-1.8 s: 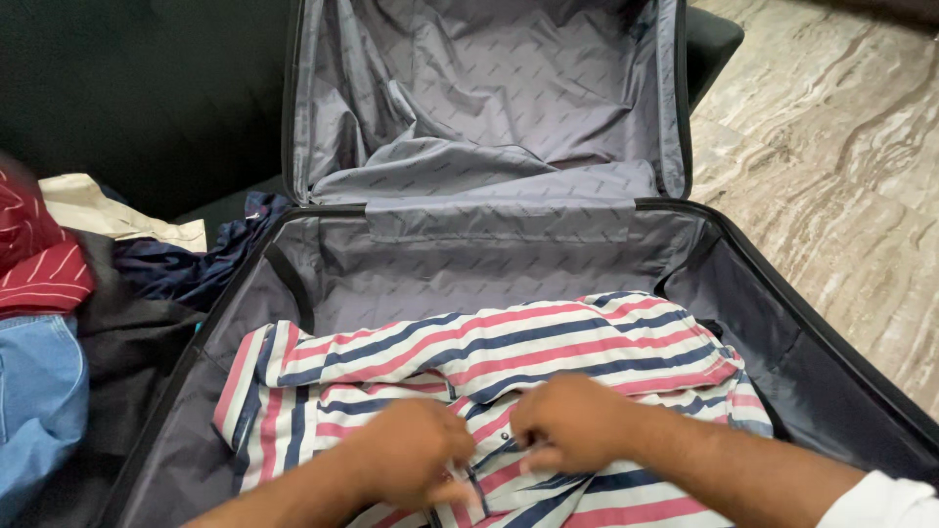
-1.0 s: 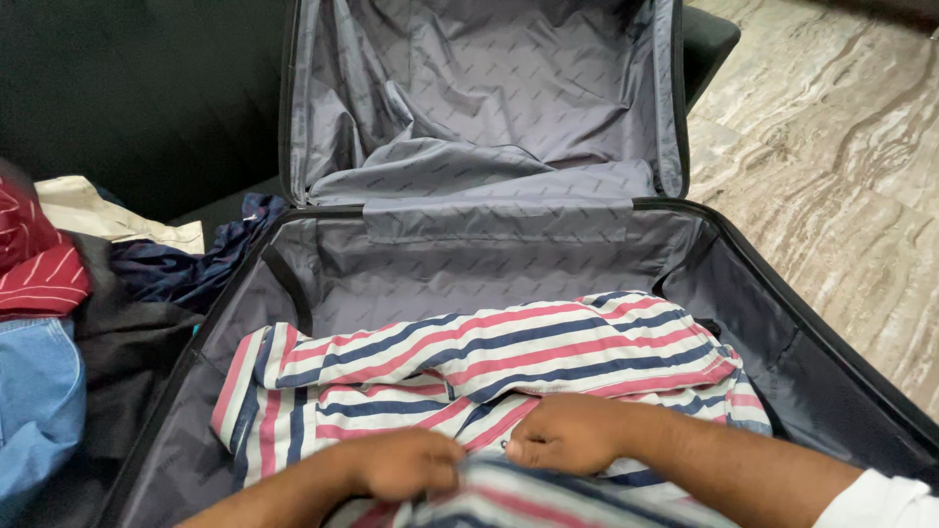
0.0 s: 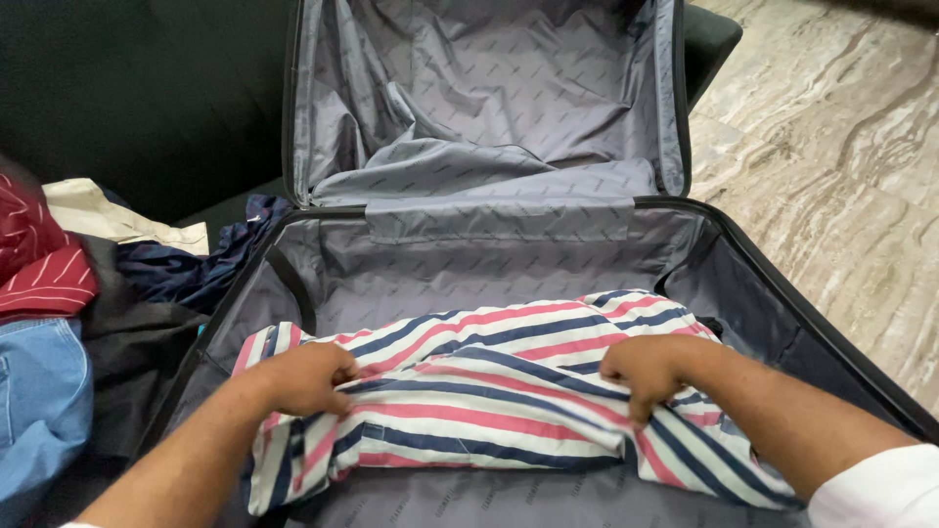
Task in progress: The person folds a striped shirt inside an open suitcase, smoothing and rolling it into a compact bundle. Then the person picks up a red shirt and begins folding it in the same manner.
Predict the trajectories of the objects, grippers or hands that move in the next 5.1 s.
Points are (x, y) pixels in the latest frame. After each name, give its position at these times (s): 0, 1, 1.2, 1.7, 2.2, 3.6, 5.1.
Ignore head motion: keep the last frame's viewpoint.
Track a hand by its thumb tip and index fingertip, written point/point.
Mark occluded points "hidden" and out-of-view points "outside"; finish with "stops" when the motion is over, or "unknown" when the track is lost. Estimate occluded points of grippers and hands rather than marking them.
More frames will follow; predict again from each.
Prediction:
pink, navy and white striped shirt: (496, 389) (485, 367) (484, 368) (488, 362) (489, 360) (485, 363) (489, 382)
left hand: (345, 409)/(354, 384) (310, 354)/(298, 324) (293, 383)/(290, 334) (294, 330)/(279, 333) (405, 355)/(395, 316) (372, 360)/(356, 330) (353, 351)/(329, 357)
right hand: (638, 421)/(622, 395) (660, 303)/(676, 264) (686, 354)/(719, 347) (705, 300)/(705, 285) (565, 334)/(572, 291) (592, 407)/(574, 354) (635, 319)/(637, 316)

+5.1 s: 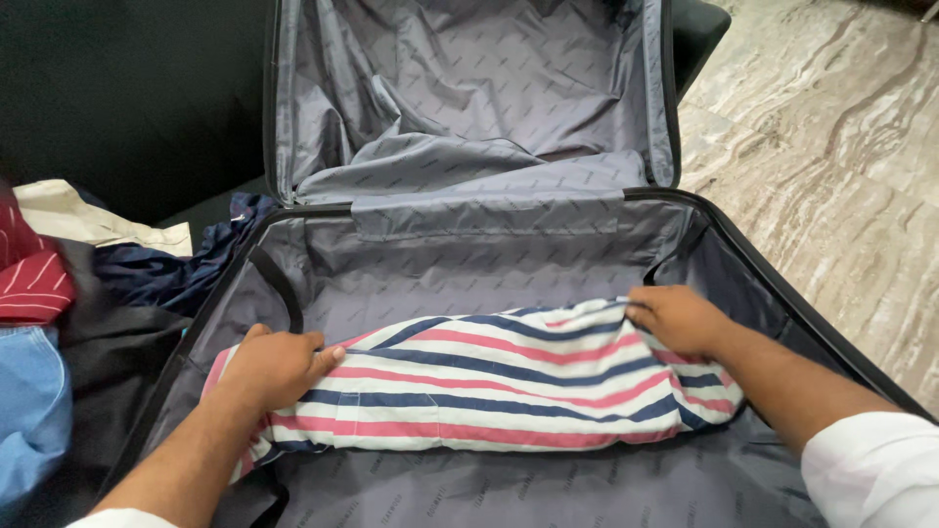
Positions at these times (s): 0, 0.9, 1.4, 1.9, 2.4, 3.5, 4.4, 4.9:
pink, navy and white striped shirt: (481, 381) (477, 370) (478, 366) (474, 364) (456, 362) (461, 361) (455, 359) (463, 358)
left hand: (340, 353)/(315, 359) (392, 396)/(375, 337) (390, 420)/(370, 341) (400, 417)/(394, 337) (396, 401)/(408, 363) (385, 388)/(393, 373) (385, 384)/(389, 372) (387, 382)/(385, 377)
right hand: (628, 314)/(629, 311) (675, 366)/(715, 363) (685, 303)/(684, 292) (659, 336)/(710, 336) (659, 348)/(646, 327) (672, 320)/(708, 324) (641, 288)/(628, 299) (663, 312)/(676, 316)

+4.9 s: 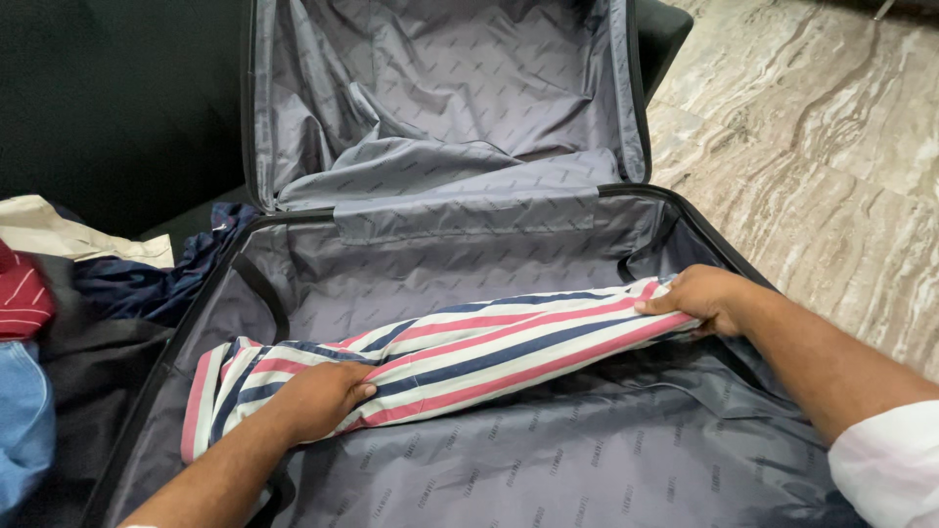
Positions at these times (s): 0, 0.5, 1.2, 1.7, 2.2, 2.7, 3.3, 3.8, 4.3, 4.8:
pink, navy and white striped shirt: (448, 361) (449, 358) (453, 361) (458, 361) (469, 371) (474, 372) (466, 378) (471, 367) (476, 365) (478, 363)
left hand: (372, 388)/(370, 384) (370, 387)/(367, 386) (369, 391)/(373, 381) (379, 426)/(394, 374) (379, 386)/(373, 382) (322, 389)/(301, 342) (296, 421)/(295, 359) (293, 371)/(294, 337) (363, 411)/(331, 453) (340, 347)/(346, 373)
right hand: (641, 307)/(653, 310) (632, 273)/(631, 290) (757, 360)/(747, 337) (597, 331)/(594, 283) (618, 338)/(626, 293) (598, 386)/(587, 320) (622, 373)/(610, 326) (632, 357)/(618, 334) (615, 367)/(619, 334) (625, 396)/(626, 352)

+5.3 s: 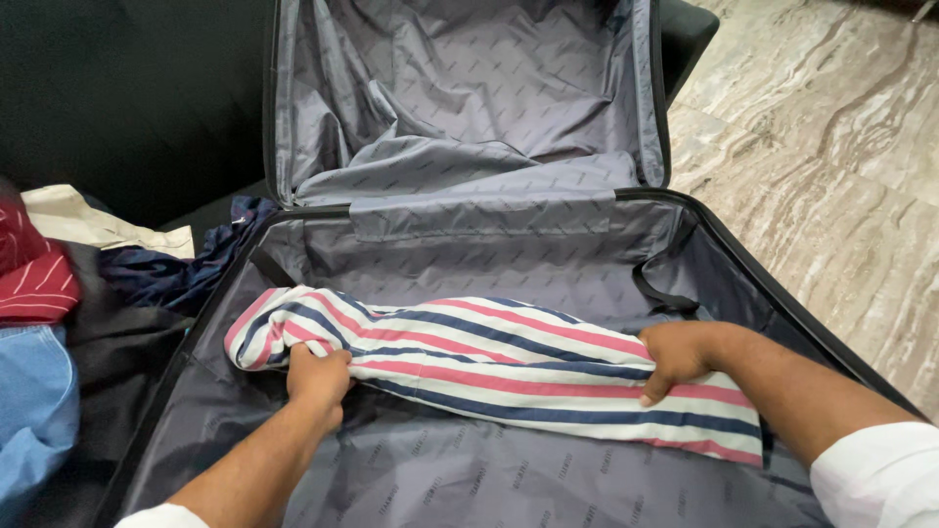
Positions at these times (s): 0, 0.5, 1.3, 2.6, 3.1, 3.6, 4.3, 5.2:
pink, navy and white striped shirt: (491, 367) (500, 368) (506, 347) (491, 309) (482, 326) (476, 324) (469, 332) (479, 325)
left hand: (348, 357)/(329, 346) (364, 338)/(346, 341) (354, 286)/(327, 268) (473, 343)/(474, 345) (424, 425)/(405, 364) (484, 423)/(477, 414) (394, 359)/(408, 342) (450, 399)/(435, 379)
right hand: (652, 408)/(644, 366) (658, 420)/(637, 389) (651, 401)/(610, 378) (537, 441)/(519, 449) (566, 405)/(613, 422) (521, 391)/(521, 383) (524, 410)/(557, 357) (494, 387)/(506, 375)

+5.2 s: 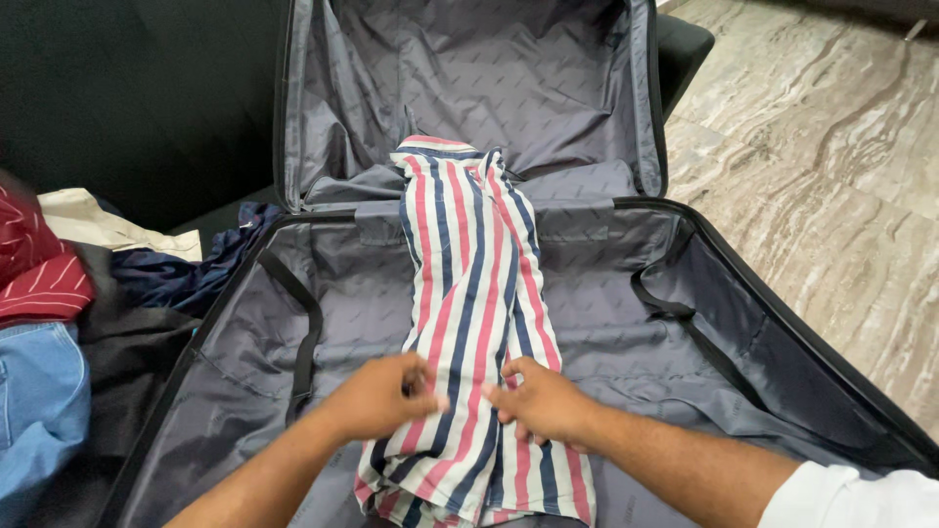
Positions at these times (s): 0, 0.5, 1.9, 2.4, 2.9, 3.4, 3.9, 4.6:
left hand: (445, 404)/(431, 385) (454, 411)/(432, 420) (460, 503)/(463, 481) (483, 454)/(470, 433) (486, 482)/(474, 388) (483, 442)/(471, 385) (479, 467)/(471, 387) (477, 445)/(460, 379)
right hand: (489, 392)/(502, 382) (483, 390)/(499, 389) (547, 418)/(532, 402) (564, 441)/(559, 427) (538, 439)/(501, 397) (545, 351)/(565, 369) (551, 350)/(549, 353) (552, 417)/(532, 406)

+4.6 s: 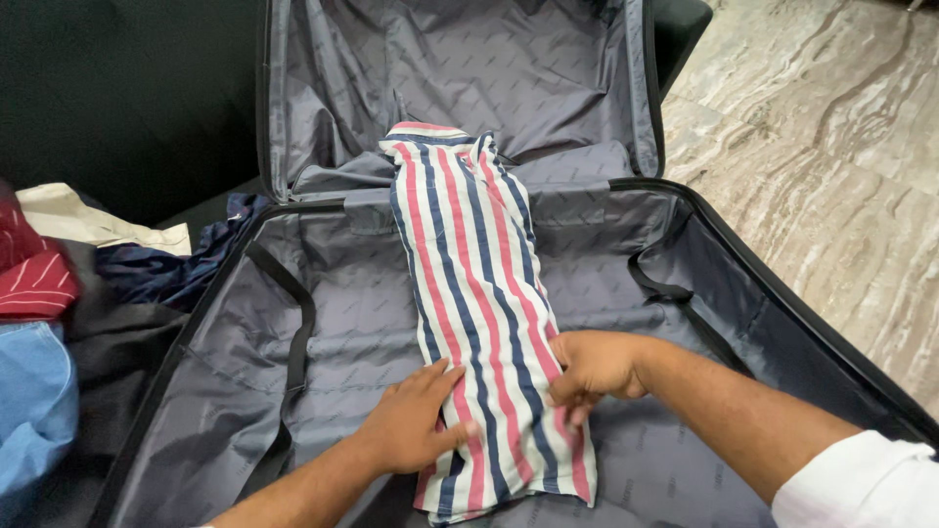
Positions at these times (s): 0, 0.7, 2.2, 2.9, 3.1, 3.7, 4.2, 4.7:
pink, navy and white striped shirt: (484, 323) (481, 323) (485, 322) (486, 305) (475, 276) (476, 288) stops
left hand: (474, 433)/(456, 368) (474, 423)/(449, 354) (430, 431)/(465, 385) (463, 425)/(473, 409) (448, 355)/(456, 353) (442, 378)/(459, 365) (465, 388)/(436, 315) (456, 345)/(447, 338)
right hand: (549, 404)/(528, 393) (547, 379)/(564, 330) (581, 383)/(535, 337) (550, 404)/(528, 382) (532, 339)/(522, 363) (546, 351)/(532, 357) (518, 350)/(535, 325) (527, 360)/(522, 343)

